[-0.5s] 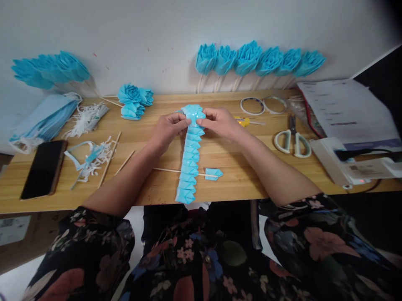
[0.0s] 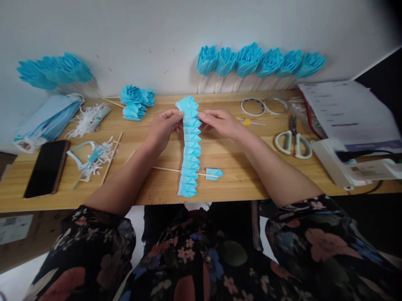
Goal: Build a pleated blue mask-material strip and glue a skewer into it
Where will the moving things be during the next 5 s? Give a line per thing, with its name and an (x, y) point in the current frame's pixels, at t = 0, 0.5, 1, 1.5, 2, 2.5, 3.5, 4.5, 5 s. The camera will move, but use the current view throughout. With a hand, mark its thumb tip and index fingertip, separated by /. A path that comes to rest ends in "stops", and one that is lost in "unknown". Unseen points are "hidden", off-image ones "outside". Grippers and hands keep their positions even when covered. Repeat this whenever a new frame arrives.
pleated blue mask-material strip: (192, 140) (196, 138) (197, 137) (195, 135) (195, 134) (195, 134) (197, 132) (196, 127) (193, 125)

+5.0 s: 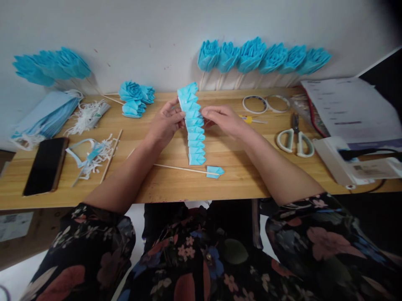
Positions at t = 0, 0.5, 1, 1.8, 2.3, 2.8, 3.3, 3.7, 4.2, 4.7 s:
pleated blue mask-material strip: (194, 122) (197, 121) (196, 122) (195, 118) (195, 118) (195, 113) (194, 112) (193, 111) (195, 111) (191, 109)

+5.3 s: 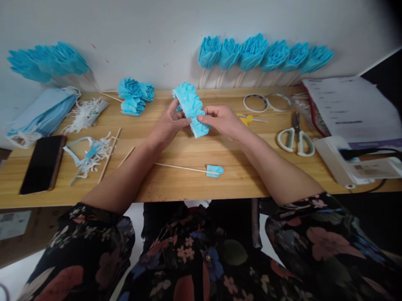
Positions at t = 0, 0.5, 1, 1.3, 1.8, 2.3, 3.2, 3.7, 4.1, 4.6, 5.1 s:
pleated blue mask-material strip: (192, 107) (188, 104) (188, 103) (189, 103) (189, 103) (192, 102) (222, 101) (225, 140) (225, 141) (226, 142) (197, 123)
left hand: (195, 121)/(192, 98) (190, 112)/(186, 97) (193, 119)/(188, 100) (194, 122)/(190, 99) (193, 121)/(189, 99) (197, 122)/(198, 105) (161, 108)/(161, 115) (165, 87)/(168, 91) (170, 103)/(165, 104) (170, 107)/(167, 111) (163, 55)/(161, 55)
right hand: (195, 118)/(202, 123) (194, 119)/(200, 121) (196, 109)/(203, 120) (193, 121)/(202, 122) (194, 121)/(199, 122) (198, 104)/(207, 112) (269, 83)/(264, 96) (265, 129)/(262, 139) (254, 134)/(254, 143) (255, 133)/(255, 142) (235, 130)/(236, 139)

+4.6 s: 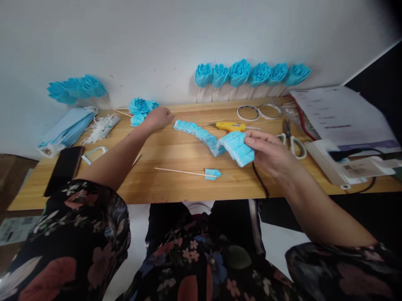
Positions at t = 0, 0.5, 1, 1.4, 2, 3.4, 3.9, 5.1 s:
pleated blue mask-material strip: (218, 146) (195, 132) (183, 115) (184, 116) (189, 130) (192, 137) stops
left hand: (173, 120)/(170, 123) (166, 80)/(165, 80) (190, 58)/(182, 60) (191, 69)/(188, 66) (190, 109)/(185, 112) (196, 121)/(192, 126) (194, 122)/(190, 126) (193, 116)/(189, 123)
right hand: (240, 138)/(243, 146) (224, 136)/(227, 144) (208, 118)/(206, 119) (192, 71)/(194, 78) (195, 103)/(197, 108) (200, 121)/(201, 125) (201, 123)/(200, 126) (201, 118)/(201, 122)

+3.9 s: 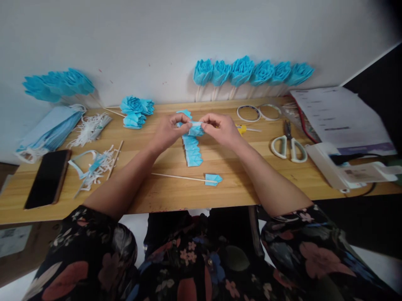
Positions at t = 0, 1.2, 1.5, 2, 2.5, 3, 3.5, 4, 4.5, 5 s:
pleated blue mask-material strip: (191, 140) (191, 139) (191, 138) (189, 136) (187, 125) (186, 119) (187, 120) (187, 120) (189, 133) (191, 133)
left hand: (193, 124)/(188, 128) (192, 118)/(188, 125) (192, 117)/(188, 121) (191, 116)/(184, 121) (182, 109)/(184, 103) (181, 116)/(180, 105) (182, 120)/(181, 106) (186, 118)/(185, 107) (195, 120)/(192, 118) (194, 117)/(191, 126)
right hand: (200, 125)/(199, 128) (201, 120)/(201, 124) (203, 118)/(203, 122) (201, 118)/(199, 123) (207, 109)/(214, 117) (224, 95)/(221, 104) (233, 93)/(223, 104) (225, 97)/(220, 106) (201, 116)/(205, 119) (199, 118)/(206, 125)

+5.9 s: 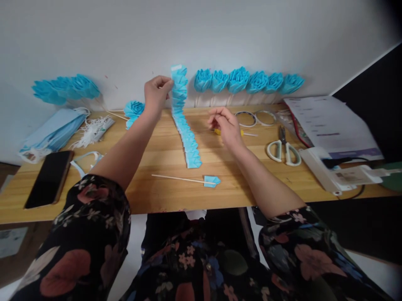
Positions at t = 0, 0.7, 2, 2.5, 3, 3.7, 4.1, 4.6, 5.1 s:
pleated blue mask-material strip: (180, 120) (187, 120) hidden (189, 124) (189, 132) stops
right hand: (211, 113)/(210, 114) (214, 118)/(209, 118) (216, 112)/(212, 111) (217, 115)/(212, 111) (201, 125)/(197, 124) (210, 122)/(199, 105) (243, 91)/(232, 86) (216, 105)/(212, 105) (254, 142)/(256, 152)

